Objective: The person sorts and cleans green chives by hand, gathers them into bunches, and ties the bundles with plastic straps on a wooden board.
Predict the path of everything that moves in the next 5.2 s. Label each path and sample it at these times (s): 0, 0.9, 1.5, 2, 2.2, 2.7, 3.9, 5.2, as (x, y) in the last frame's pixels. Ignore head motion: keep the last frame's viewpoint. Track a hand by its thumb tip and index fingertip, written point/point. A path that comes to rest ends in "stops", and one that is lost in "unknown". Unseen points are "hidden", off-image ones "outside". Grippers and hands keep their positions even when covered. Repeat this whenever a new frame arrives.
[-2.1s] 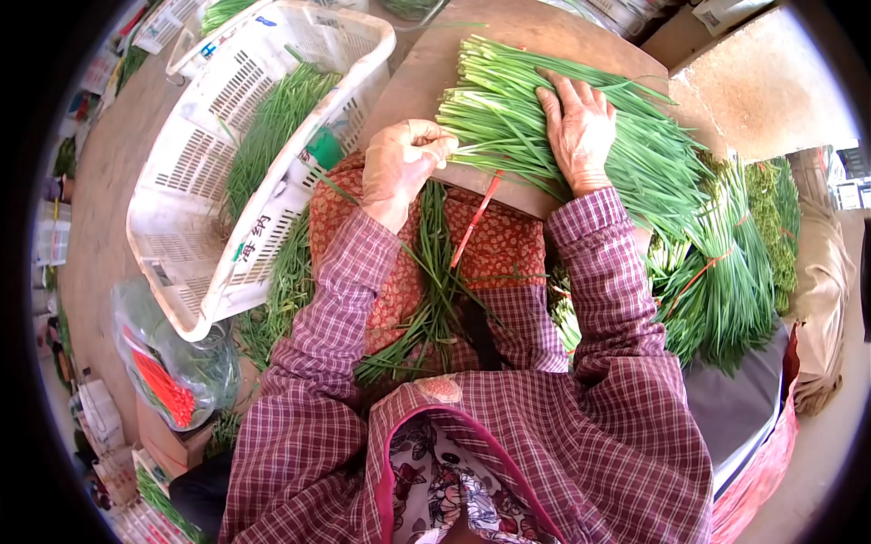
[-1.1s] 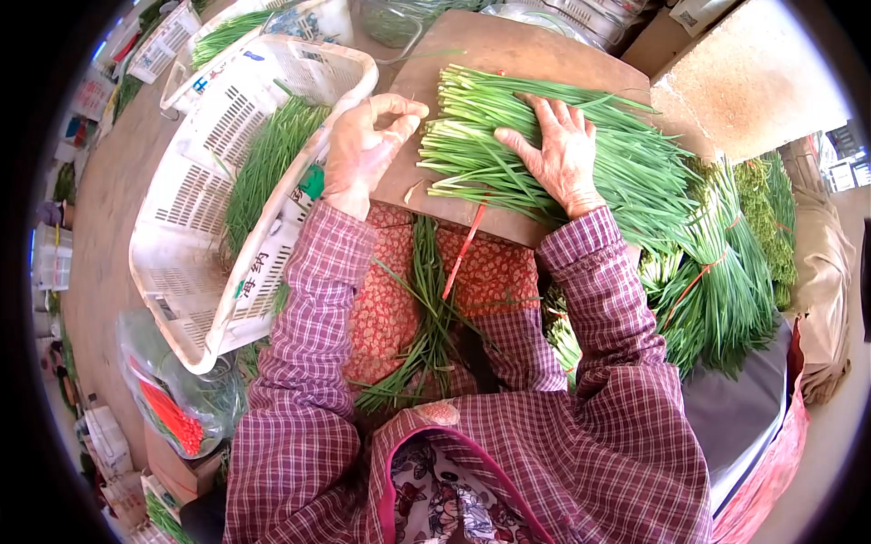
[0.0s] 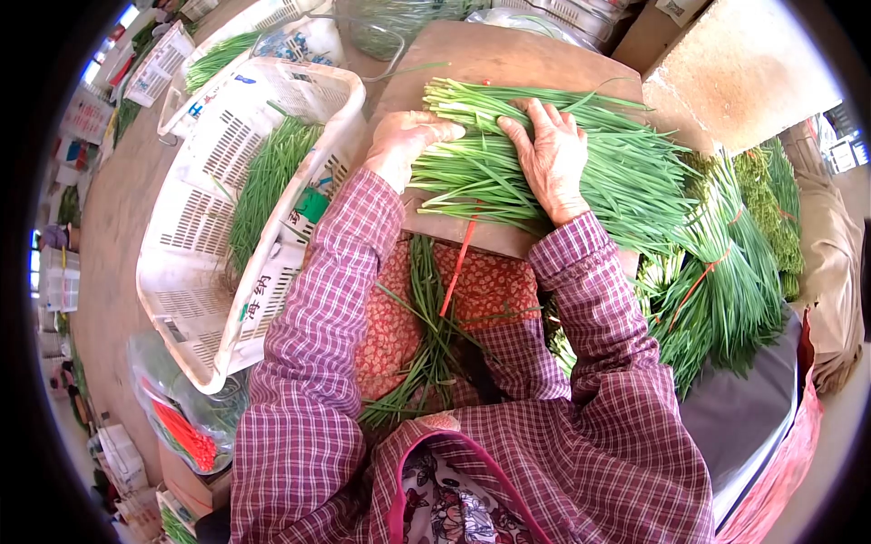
left hand: (461, 131)/(455, 127) (402, 199)/(410, 196) (465, 133)/(467, 134) (484, 139)/(485, 145) (504, 152)/(506, 155) (516, 279)/(514, 280) (480, 124)/(471, 115) (330, 385)/(316, 352)
right hand: (501, 123)/(517, 106) (500, 123)/(516, 106) (503, 121)/(518, 105) (506, 118)/(523, 100) (501, 118)/(520, 98) (505, 123)/(518, 102) (507, 111)/(528, 98) (490, 126)/(493, 86)

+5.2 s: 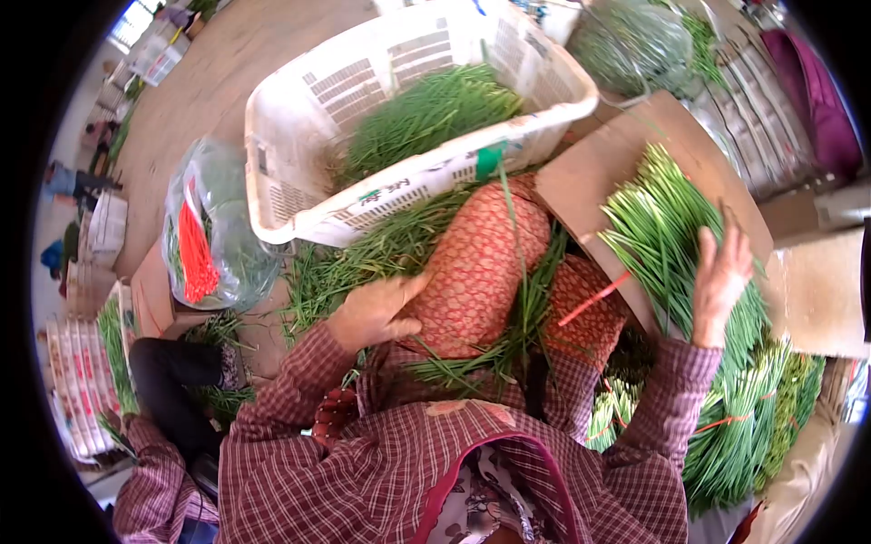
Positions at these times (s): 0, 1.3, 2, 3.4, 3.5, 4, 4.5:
white plastic basket with green label: (415, 125) (436, 121) (448, 111) (466, 100) (468, 100) (464, 95) (460, 93)
handful of green chives: hidden hidden hidden hidden (497, 134) (471, 119) (463, 119)
left hand: (422, 326)/(425, 287) (464, 123)/(460, 114) (459, 69)/(454, 78) (521, 92)/(510, 88) (526, 112)/(510, 88) (487, 90)/(488, 85) (472, 93)/(475, 86)
right hand: (705, 229)/(724, 206) (531, 114)/(545, 120) (533, 112)/(547, 117) stops

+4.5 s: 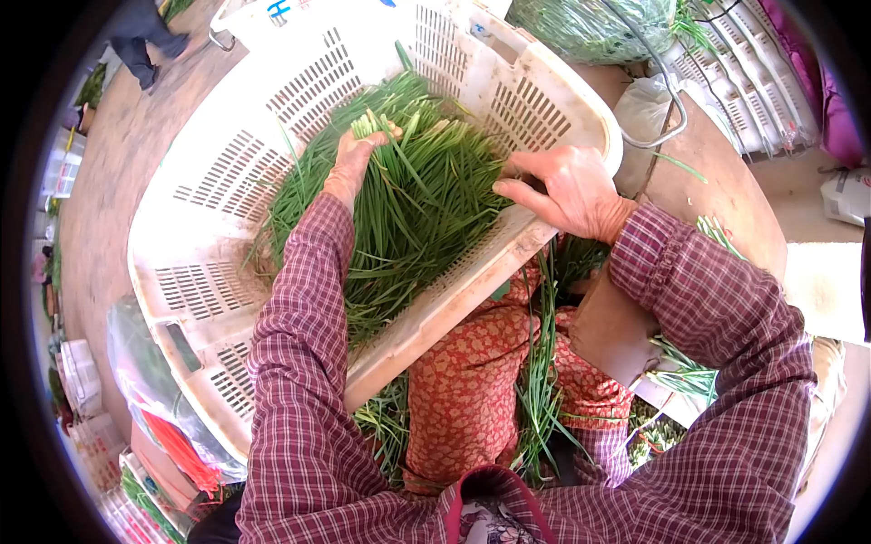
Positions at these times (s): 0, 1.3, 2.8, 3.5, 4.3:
white plastic basket with green label: (374, 207) (321, 253) stops
handful of green chives: (388, 177) (153, 239) outside outside outside
right hand: (499, 190)/(514, 175) (93, 311)/(194, 5) unknown

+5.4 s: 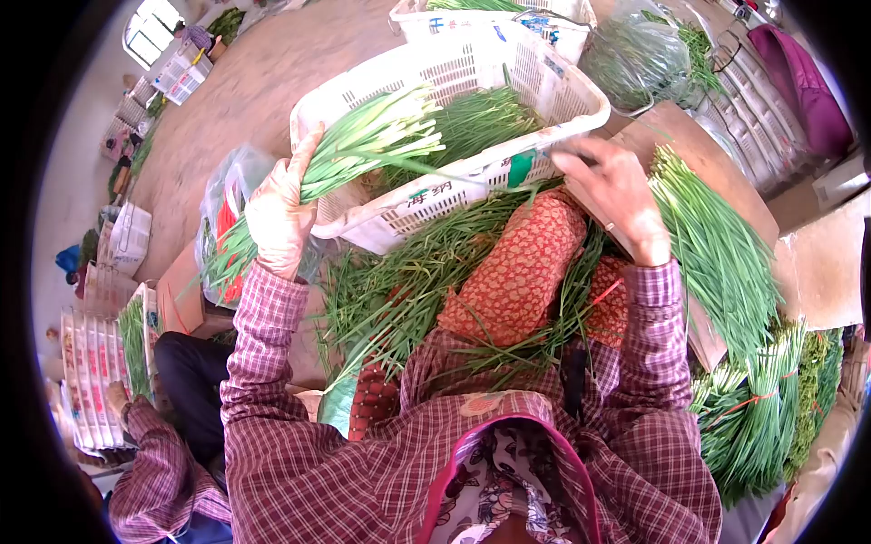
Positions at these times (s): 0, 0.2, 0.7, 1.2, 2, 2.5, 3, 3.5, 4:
handful of green chives: (324, 171) (336, 172) (307, 184) (310, 190) (344, 200) (334, 202) (280, 191) (310, 210) (313, 268)
left hand: (317, 179)/(323, 127) (321, 181)/(337, 124) (287, 201)/(293, 144) (290, 203)/(294, 149) (321, 203)/(356, 157) (326, 204)/(332, 165) (301, 198)/(295, 174) (321, 232)/(333, 199) (323, 268)/(336, 228)
right hand: (557, 158)/(556, 150) (476, 120)/(478, 108) (590, 146)/(600, 145) (460, 119)/(453, 118) (448, 129)/(452, 122) (555, 124)/(558, 124) (465, 209)/(467, 196) (445, 165)/(399, 198) (522, 93)/(488, 90)

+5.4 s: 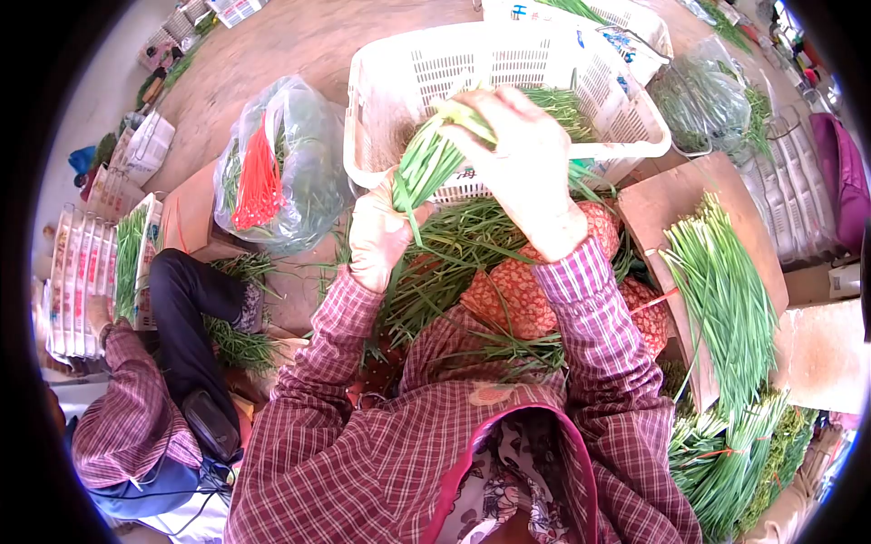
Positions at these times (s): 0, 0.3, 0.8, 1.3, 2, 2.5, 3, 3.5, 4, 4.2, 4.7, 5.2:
handful of green chives: (412, 188) (415, 190) (413, 191) (447, 171) (517, 207) (558, 263) (547, 267) (550, 268) (532, 254) (519, 256) (520, 259) (498, 200)
left hand: (425, 211)/(421, 169) (426, 199)/(415, 155) (424, 202)/(437, 177) (461, 193)/(460, 162) (533, 224)/(556, 194) (515, 325)/(532, 288) (542, 226)/(539, 204) (522, 199)/(524, 189) (477, 141)/(507, 146) (489, 150)/(520, 134) (527, 219)/(547, 196) (483, 113)/(488, 95)
right hand: (450, 128)/(464, 111) (457, 134)/(473, 122) (559, 112)/(533, 112) (505, 123)/(528, 124) (615, 102)/(563, 103) (579, 188)/(556, 170) (556, 183)/(553, 164) (547, 183)/(555, 163) (529, 177)/(525, 161) (520, 180)/(520, 162) (523, 159)/(554, 120) (470, 240)/(539, 147)

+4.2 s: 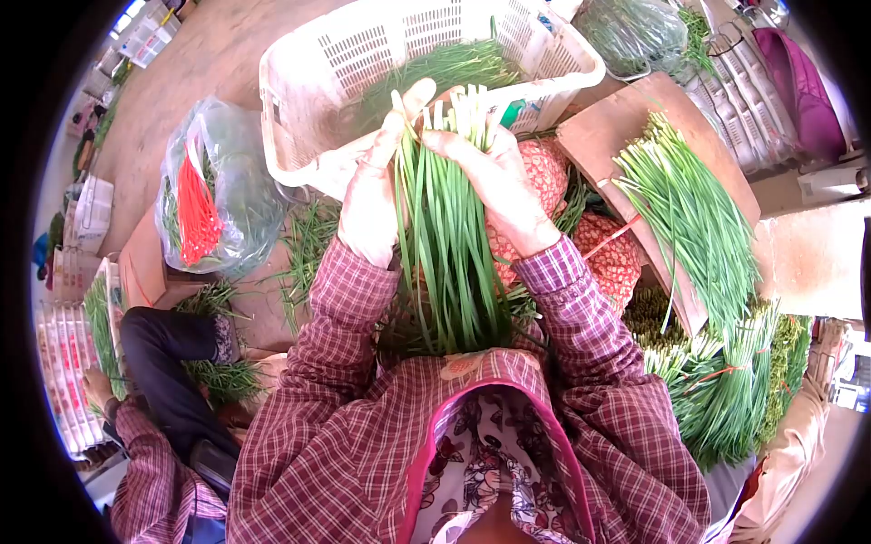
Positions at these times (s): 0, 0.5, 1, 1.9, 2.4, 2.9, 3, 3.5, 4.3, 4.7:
handful of green chives: (452, 218) (452, 220) (415, 164) (546, 138) (582, 151) (586, 166) (588, 175) (612, 197) (592, 192) (597, 192)
left hand: (391, 113)/(426, 88) (450, 176)/(471, 146) (378, 77)/(383, 58) (421, 76)/(405, 58) (370, 66)/(372, 69) (428, 69)/(410, 15) (457, 64)/(448, 8) (374, 65)/(370, 66) (522, 174)/(522, 167) (447, 204)/(402, 208)
right hand: (434, 137)/(431, 118) (428, 113)/(459, 64) (397, 213)/(449, 96) (531, 160)/(554, 107) (564, 167)/(569, 127) (569, 189)/(558, 160) (572, 199)/(561, 168) (603, 215)/(583, 187) (582, 194)/(556, 184) (580, 193)/(565, 183)

